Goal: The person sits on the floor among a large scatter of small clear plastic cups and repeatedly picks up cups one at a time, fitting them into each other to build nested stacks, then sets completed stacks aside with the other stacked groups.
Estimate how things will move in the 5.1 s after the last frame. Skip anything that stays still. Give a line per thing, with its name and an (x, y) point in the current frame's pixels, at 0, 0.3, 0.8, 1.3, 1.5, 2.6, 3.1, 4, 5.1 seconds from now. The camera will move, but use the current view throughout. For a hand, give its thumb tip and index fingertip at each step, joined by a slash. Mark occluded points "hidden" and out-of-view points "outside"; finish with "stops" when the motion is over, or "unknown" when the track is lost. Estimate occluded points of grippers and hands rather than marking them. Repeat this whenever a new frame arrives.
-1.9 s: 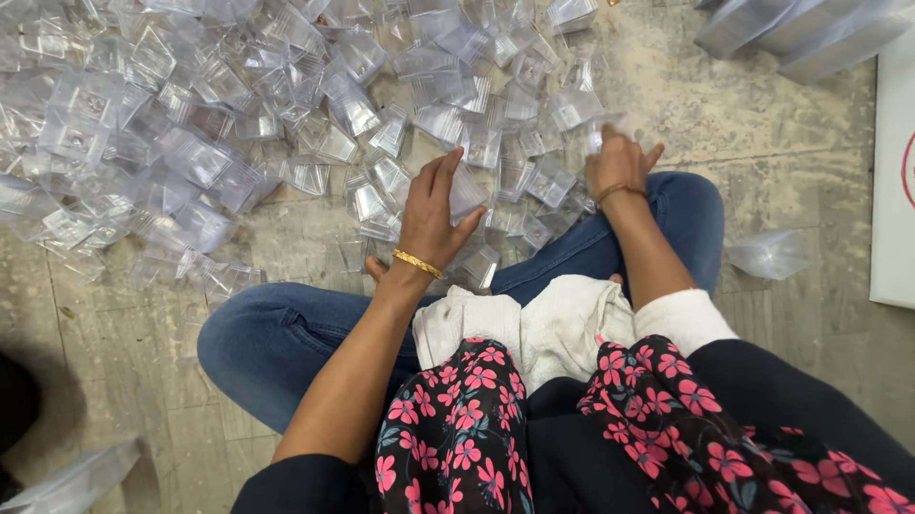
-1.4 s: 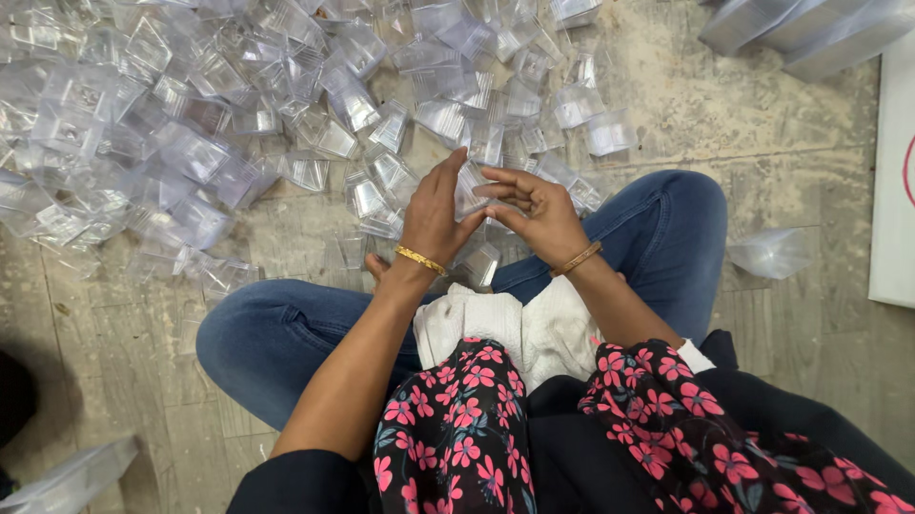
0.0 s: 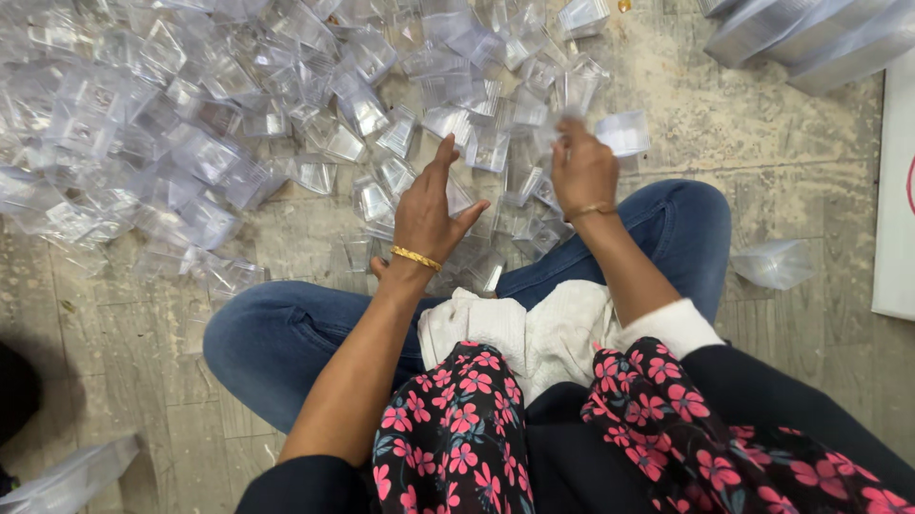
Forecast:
stack of clear plastic cups: (455, 197) (470, 198) (472, 203) (501, 220) (500, 240) (457, 236) (466, 242) (458, 230) (466, 235)
clear plastic cup: (622, 134) (622, 134) (616, 131) (513, 211) hidden hidden hidden hidden hidden
clear plastic cup: (560, 131) (500, 182) hidden hidden hidden hidden hidden hidden hidden
clear plastic cup: (489, 148) (489, 148) (489, 148) (489, 148) (489, 148) (489, 148) (489, 148) (499, 159) (498, 186)
left hand: (487, 207)/(444, 132) (502, 219)/(457, 132) (498, 224)/(469, 145) (513, 252)/(502, 173) (514, 248)/(510, 183) (459, 187)/(462, 195) (478, 194)/(479, 183) (459, 179)/(454, 175) (469, 194)/(477, 169)
right hand: (555, 147)/(556, 128) (517, 198)/(511, 183) (594, 130)/(651, 77) (516, 204)/(512, 163) (518, 217)/(510, 160) (539, 147)/(535, 145) (542, 163)/(534, 163) (515, 148)/(508, 147) (512, 160)/(506, 155)

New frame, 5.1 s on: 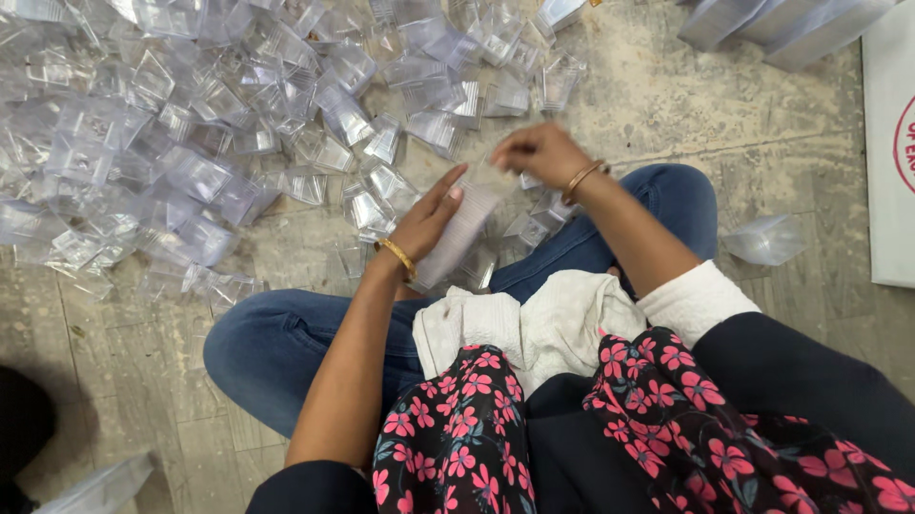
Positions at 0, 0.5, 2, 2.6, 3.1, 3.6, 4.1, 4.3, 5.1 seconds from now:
stack of clear plastic cups: (456, 233) (438, 211) (475, 194) outside (674, 7) stops
stack of clear plastic cups: hidden hidden hidden hidden (516, 201) (469, 211) (430, 182) (423, 189) (438, 200)
left hand: (458, 193)/(465, 169) (398, 165)/(428, 153) (415, 166)/(456, 166) (433, 183)/(461, 189) (428, 178)/(444, 179) (459, 183)/(480, 176) (411, 152)/(423, 150) (403, 150)/(414, 152) (438, 164)/(435, 152)
right hand: (499, 157)/(493, 154) (466, 256)/(447, 231) (479, 246)/(504, 155) outside (519, 183)/(521, 170) (483, 207)/(480, 205) (464, 293)/(457, 268) (468, 258)/(462, 240) (494, 181)/(500, 145)

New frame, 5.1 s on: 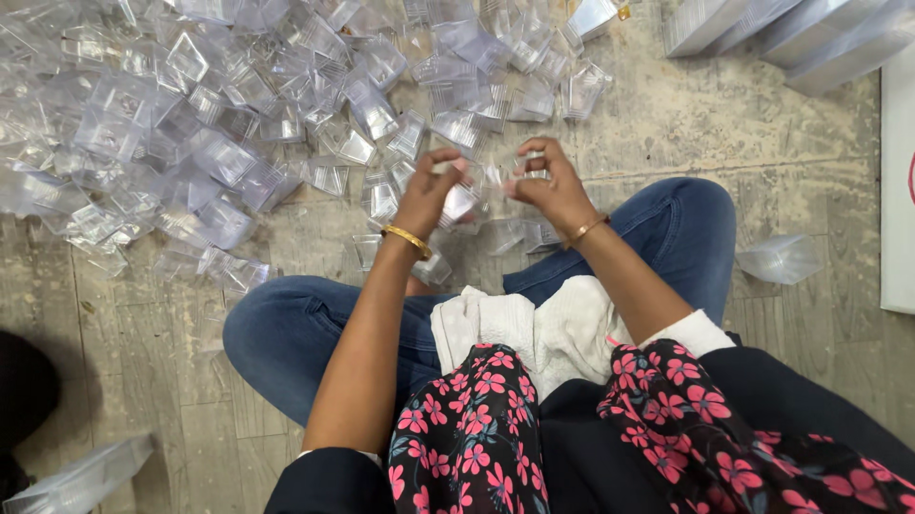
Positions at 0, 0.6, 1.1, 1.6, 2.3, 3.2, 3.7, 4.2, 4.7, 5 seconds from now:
stack of clear plastic cups: (456, 200) (455, 199) (437, 196) (449, 198) (466, 191) (477, 222) (462, 201) (459, 193) (460, 189) (461, 199)
clear plastic cup: (456, 128) (456, 128) (477, 152) (530, 167) (495, 169) hidden hidden hidden hidden hidden
clear plastic cup: (489, 103) (489, 103) (489, 103) (489, 103) (489, 103) (489, 103) (489, 103) (486, 111) (534, 155) (561, 161)
left hand: (460, 164)/(455, 153) (447, 167)/(453, 164) (434, 157)/(431, 157) (454, 165)/(448, 164) (487, 200)/(472, 163) (482, 197)/(479, 169) (472, 193)/(464, 158) (453, 179)/(453, 153) (453, 175)/(453, 147) (459, 184)/(459, 157)
right hand: (513, 185)/(520, 150) (509, 178)/(499, 183) (490, 145)/(486, 135) (544, 152)/(537, 147) (520, 163)/(511, 140) (515, 193)/(503, 185) (514, 163)/(506, 155) (488, 143)/(499, 87) (538, 184)/(552, 135) (565, 190)/(566, 135)

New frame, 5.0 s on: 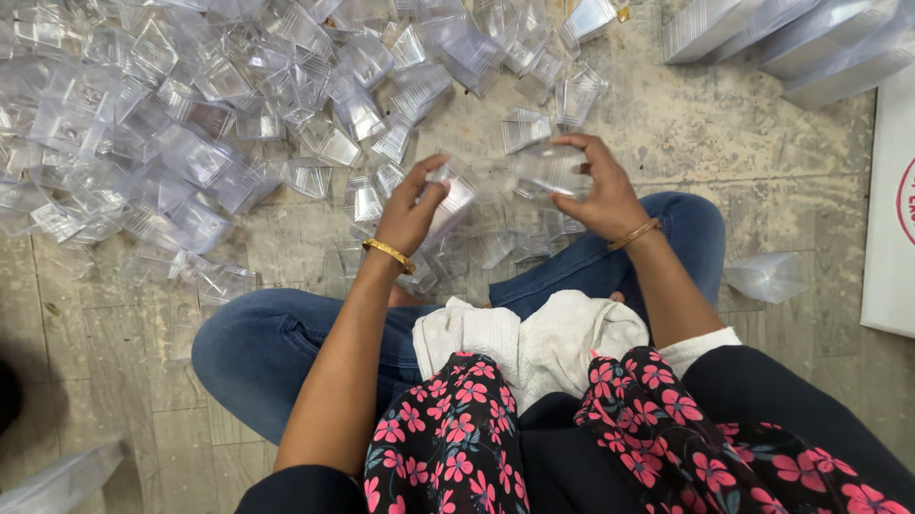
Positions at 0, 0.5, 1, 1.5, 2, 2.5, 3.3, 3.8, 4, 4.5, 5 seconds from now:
stack of clear plastic cups: (448, 204) (450, 198) (431, 197) (424, 205) (464, 238) (425, 203) (428, 207) (461, 242) (461, 235) (471, 236) (737, 67)
short stack of clear plastic cups: (469, 56) (469, 56) (486, 118) (519, 132) (512, 108) (503, 116) (523, 140) (491, 199) hidden hidden hidden
left hand: (446, 188)/(447, 160) (442, 175)/(438, 144) (412, 166)/(414, 154) (407, 159)/(417, 158) (476, 197)/(474, 163) (413, 152)/(418, 140) (422, 158)/(421, 141) (469, 198)/(484, 165) (443, 173)/(473, 164) (429, 174)/(458, 162) (393, 198)/(352, 155)
right hand: (555, 198)/(558, 142) (484, 117)/(478, 80) (502, 137)/(491, 115) (531, 114)/(533, 108) (491, 188)/(483, 164) (487, 134)/(521, 98) (546, 138)/(539, 130) (506, 187)/(500, 183) (528, 146)/(515, 144) (476, 271)/(478, 210) (719, 45)/(743, 48)

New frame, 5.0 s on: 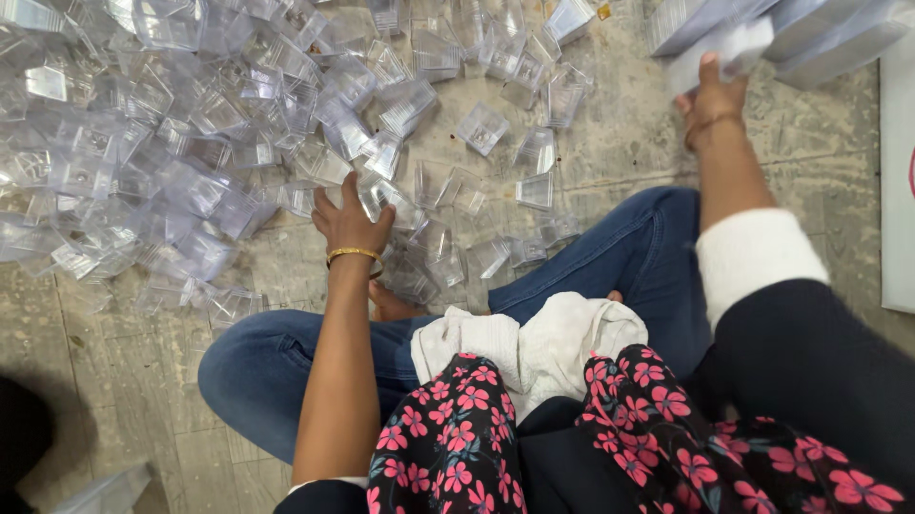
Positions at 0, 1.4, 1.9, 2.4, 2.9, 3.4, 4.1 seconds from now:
stack of clear plastic cups: hidden (428, 193) (409, 184) (434, 199) (455, 229) (455, 225) (432, 203)
left hand: (392, 211)/(349, 172) (437, 193)/(436, 176) (412, 164)/(414, 162) (434, 180)/(419, 161) (463, 202)/(468, 201) (454, 207)/(459, 182) (427, 183)/(419, 164)
right hand: (706, 32)/(733, 31) (562, 177)/(558, 162) (507, 221)/(500, 200) (452, 199)/(446, 181) (492, 234)/(483, 224) (477, 199)/(469, 191) (466, 182)/(455, 193)

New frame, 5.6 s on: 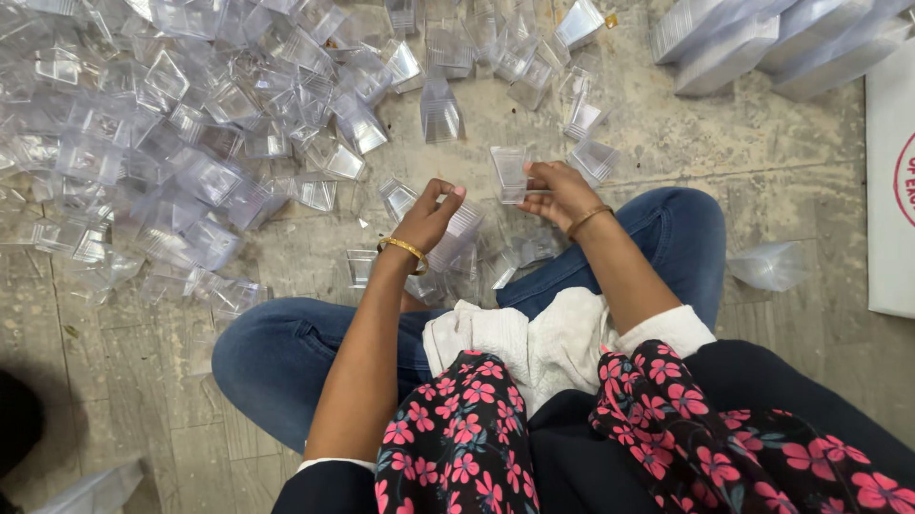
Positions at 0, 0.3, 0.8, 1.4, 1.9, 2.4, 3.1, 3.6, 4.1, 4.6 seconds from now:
stack of clear plastic cups: (453, 237) (459, 237) (445, 230) (467, 246) (435, 216) (447, 231) (450, 202) (451, 189) (466, 181) (442, 190)
short stack of clear plastic cups: (440, 110) (440, 110) (440, 110) (440, 110) (434, 98) (502, 149) hidden hidden hidden hidden
clear plastic cup: (510, 174) (490, 204) hidden hidden hidden hidden hidden hidden hidden hidden
clear plastic cup: (592, 161) (592, 161) (582, 162) (491, 215) hidden hidden hidden hidden hidden hidden
left hand: (462, 193)/(454, 198) (467, 192)/(466, 183) (445, 177)/(442, 193) (482, 203)/(483, 190) (411, 166)/(426, 172) (442, 176)/(442, 179) (407, 155)/(422, 131) (411, 155)/(408, 132) (421, 159)/(414, 136) (407, 163)/(395, 129)
right hand: (527, 164)/(530, 169) (515, 181)/(518, 179) (602, 174)/(585, 153) (492, 204)/(486, 205) (458, 115)/(453, 107) (519, 136)/(514, 137) (469, 250)/(452, 226) (462, 239)/(470, 202) (460, 238)/(496, 191) (455, 261)/(456, 213)

